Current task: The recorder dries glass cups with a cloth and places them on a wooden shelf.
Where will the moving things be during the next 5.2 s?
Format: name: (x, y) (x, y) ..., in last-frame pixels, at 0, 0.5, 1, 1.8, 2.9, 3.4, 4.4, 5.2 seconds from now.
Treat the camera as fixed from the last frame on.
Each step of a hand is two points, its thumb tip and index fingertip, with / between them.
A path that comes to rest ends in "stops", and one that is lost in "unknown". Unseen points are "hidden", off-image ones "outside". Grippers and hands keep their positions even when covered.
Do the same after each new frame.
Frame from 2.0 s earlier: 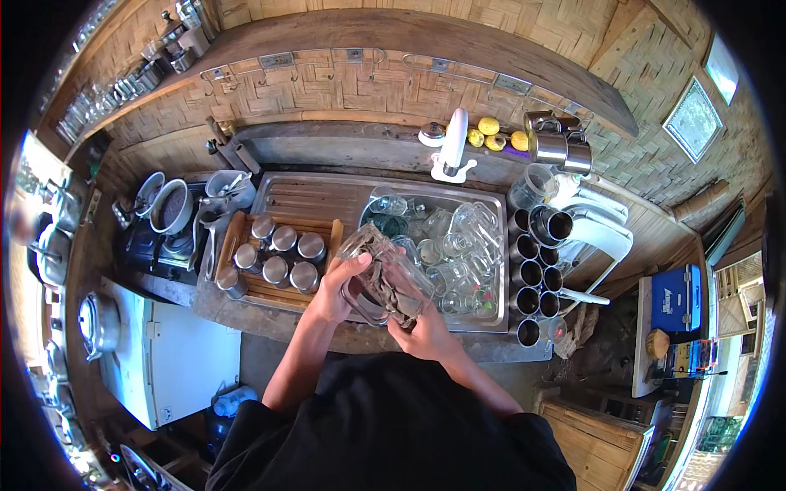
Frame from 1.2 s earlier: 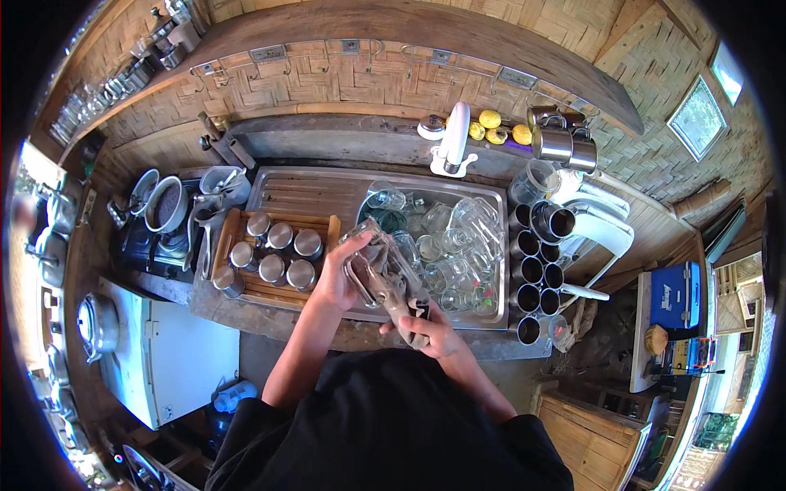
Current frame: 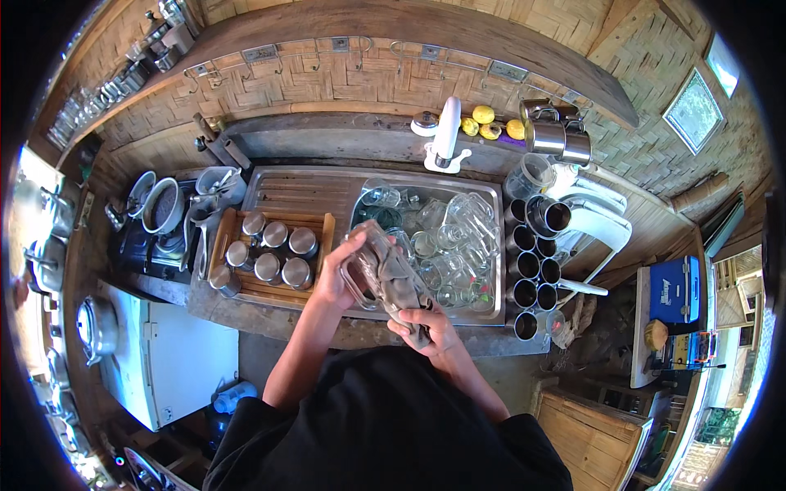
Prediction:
clear glass mug with handle: (376, 266) (332, 245) (361, 256) (380, 268) (396, 267) (386, 270) (354, 252) (385, 258)
brown drying cloth: (397, 282) (403, 275) (386, 282) (394, 289) (406, 293) (397, 309) (398, 298) (406, 280)
left hand: (358, 234)/(380, 227) (304, 219)/(330, 218) (330, 228)/(357, 222) (354, 243)/(381, 230) (371, 256)/(385, 229) (368, 264)/(393, 227) (329, 239)/(347, 234) (360, 245)/(371, 230)
right hand: (405, 315)/(396, 286) (423, 286)/(419, 272) (386, 314)/(382, 293) (400, 309)/(385, 276) (394, 315)/(386, 295) (416, 304)/(389, 292) (393, 329)/(389, 296) (400, 294)/(400, 277)

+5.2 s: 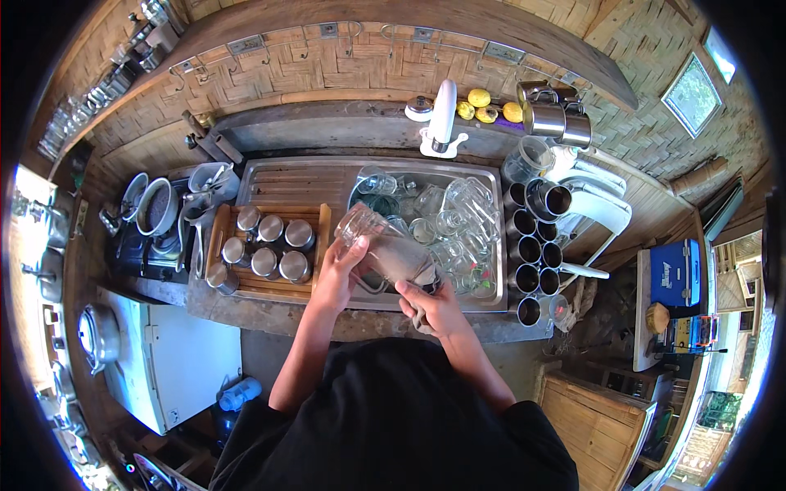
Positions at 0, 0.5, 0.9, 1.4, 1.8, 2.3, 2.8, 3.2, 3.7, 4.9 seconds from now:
clear glass mug with handle: (384, 248) (393, 251) (374, 252) (359, 240) (349, 235) (347, 243) (342, 242) (339, 234) (424, 250) (441, 258)
brown drying cloth: (407, 270) (409, 277) (457, 276) (388, 253) (362, 217) (349, 232) (345, 247) (346, 254) (431, 282) (457, 288)
left hand: (358, 236)/(369, 220) (353, 236)/(362, 261) (345, 234)/(344, 261) (350, 242)/(358, 273) (341, 245)/(357, 268) (329, 242)/(345, 264) (329, 252)/(336, 280) (317, 229)/(330, 258) (401, 238)/(398, 270) (401, 240)/(407, 265)
right hand: (401, 285)/(400, 267) (405, 288)/(408, 272) (458, 284)/(457, 261) (397, 273)/(403, 238) (357, 248)/(355, 217) (344, 279)/(341, 245) (356, 224)/(356, 218) (340, 258)/(359, 223) (448, 243)/(434, 240) (470, 251)/(442, 268)

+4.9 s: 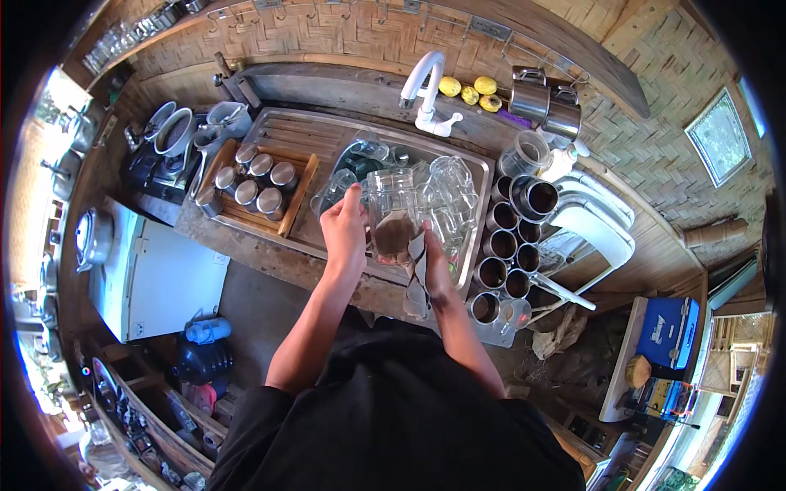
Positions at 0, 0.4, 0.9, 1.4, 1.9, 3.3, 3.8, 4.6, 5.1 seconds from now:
clear glass mug with handle: (392, 214) (389, 209) (383, 210) (376, 200) (383, 213) (371, 223) (384, 240) (388, 237) (367, 199)
brown drying cloth: (409, 254) (403, 257) (443, 194) (374, 231) (390, 203) (422, 197) (398, 219) (408, 200) (379, 181)
left hand: (356, 186)/(356, 211) (354, 181)/(361, 213) (354, 183)/(362, 206) (351, 183)/(356, 213) (357, 201)/(361, 236) (337, 202)/(340, 232) (336, 201)/(351, 244) (341, 197)/(346, 233) (326, 196)/(337, 219)
right hand: (430, 220)/(400, 232) (420, 216)/(413, 243) (448, 197)/(454, 183) (379, 266)/(363, 238) (405, 214)/(399, 190) (460, 180)/(430, 174) (365, 234)/(393, 208) (447, 194)/(420, 172) (374, 200)/(389, 164)

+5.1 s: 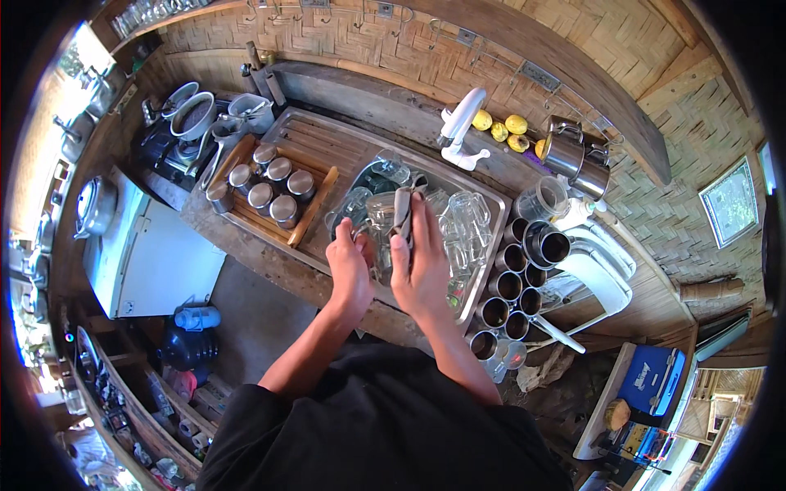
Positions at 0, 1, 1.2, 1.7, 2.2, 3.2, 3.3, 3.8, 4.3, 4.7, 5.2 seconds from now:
clear glass mug with handle: (386, 230) (388, 244) (385, 243) (364, 230) (379, 236) (395, 244) (394, 245) (384, 263) (396, 250) (390, 263) (388, 249)
brown drying cloth: (404, 218) (434, 236) (400, 241) (396, 292) (359, 220) (369, 272) (372, 273) (367, 277) (370, 293) (365, 297) (363, 274)
left hand: (345, 220)/(353, 246) (351, 226)/(350, 244) (346, 224)/(352, 238) (317, 206)/(320, 233) (342, 231)/(377, 213) (358, 249)/(366, 232) (357, 250)/(368, 234) (361, 247)/(368, 224) (344, 266)/(381, 235) (353, 269)/(389, 262) (338, 262)/(357, 238)
right hand: (397, 237)/(415, 201) (456, 231)/(437, 209) (409, 228)/(406, 208) (403, 249)/(388, 269) (375, 252)/(392, 199) (403, 238)/(404, 229) (407, 239)/(398, 234) (402, 248)/(386, 243) (421, 237)/(398, 235) (415, 237)/(373, 241) (411, 245)/(397, 233)

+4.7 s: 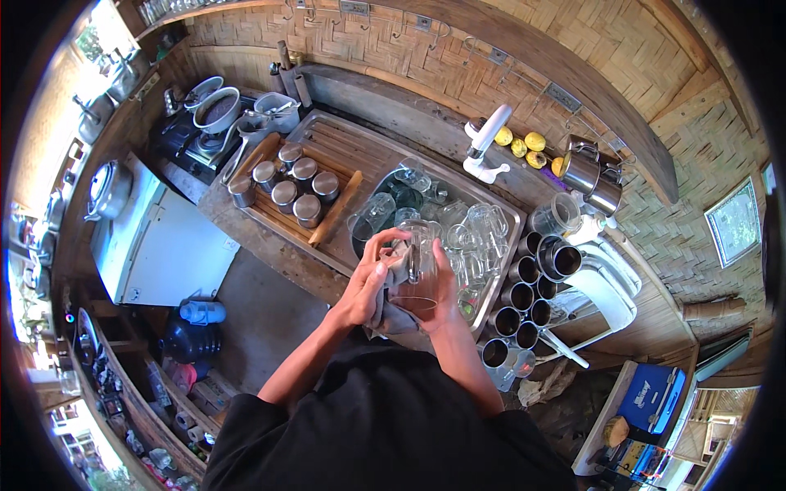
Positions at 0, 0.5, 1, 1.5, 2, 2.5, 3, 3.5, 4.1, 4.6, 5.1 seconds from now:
clear glass mug with handle: (415, 265) (413, 252) (426, 252) (429, 262) (420, 265) (415, 269) (414, 252) (409, 267) (403, 261) (407, 269) (398, 267)
brown drying cloth: (392, 295) (390, 274) (395, 278) (394, 279) (368, 307) (378, 316) (399, 316) (391, 292) (388, 300) (392, 306) (392, 288)
left hand: (384, 267)/(416, 263) (367, 260)/(385, 238) (362, 229)/(392, 231) (367, 227)/(392, 230) (403, 252)/(406, 246) (396, 247)/(419, 253) (381, 237)/(410, 239) (374, 218)/(396, 216) (373, 237)/(399, 251) (379, 239)/(397, 244) (375, 231)/(394, 237)
right hand: (440, 241)/(399, 243) (436, 249)/(421, 238) (406, 267)/(441, 234) (405, 273)/(450, 240) (409, 277)/(431, 239) (406, 263)/(428, 238) (399, 267)/(440, 223) (408, 280)/(421, 240) (414, 263)/(418, 247) (432, 252)/(425, 249) (418, 256)/(416, 253)

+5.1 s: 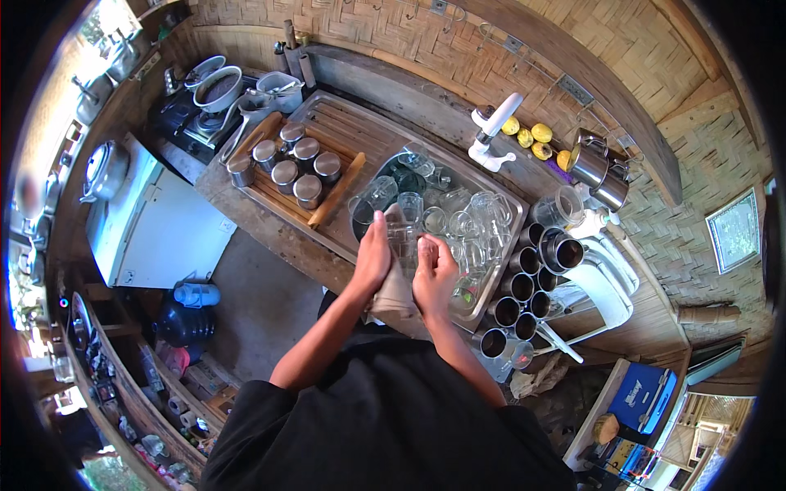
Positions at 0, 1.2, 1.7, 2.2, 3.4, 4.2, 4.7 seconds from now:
clear glass mug with handle: (403, 252) (420, 240) (405, 233) (405, 233) (416, 240) (385, 249) (390, 240)
brown drying cloth: (394, 273) (391, 277) (373, 246) (387, 256) (370, 285) (358, 275) (364, 275)
left hand: (381, 213)/(399, 221) (369, 219)/(403, 222) (335, 211)/(358, 200) (379, 187)/(382, 198) (370, 221)/(414, 239) (323, 237)/(361, 232) (340, 248)/(334, 241)
right hand: (424, 241)/(422, 238) (462, 236)/(453, 229) (442, 245)/(440, 241) (425, 249)/(428, 247) (454, 243)/(457, 244) (410, 256)/(413, 259) (406, 245)/(411, 245)

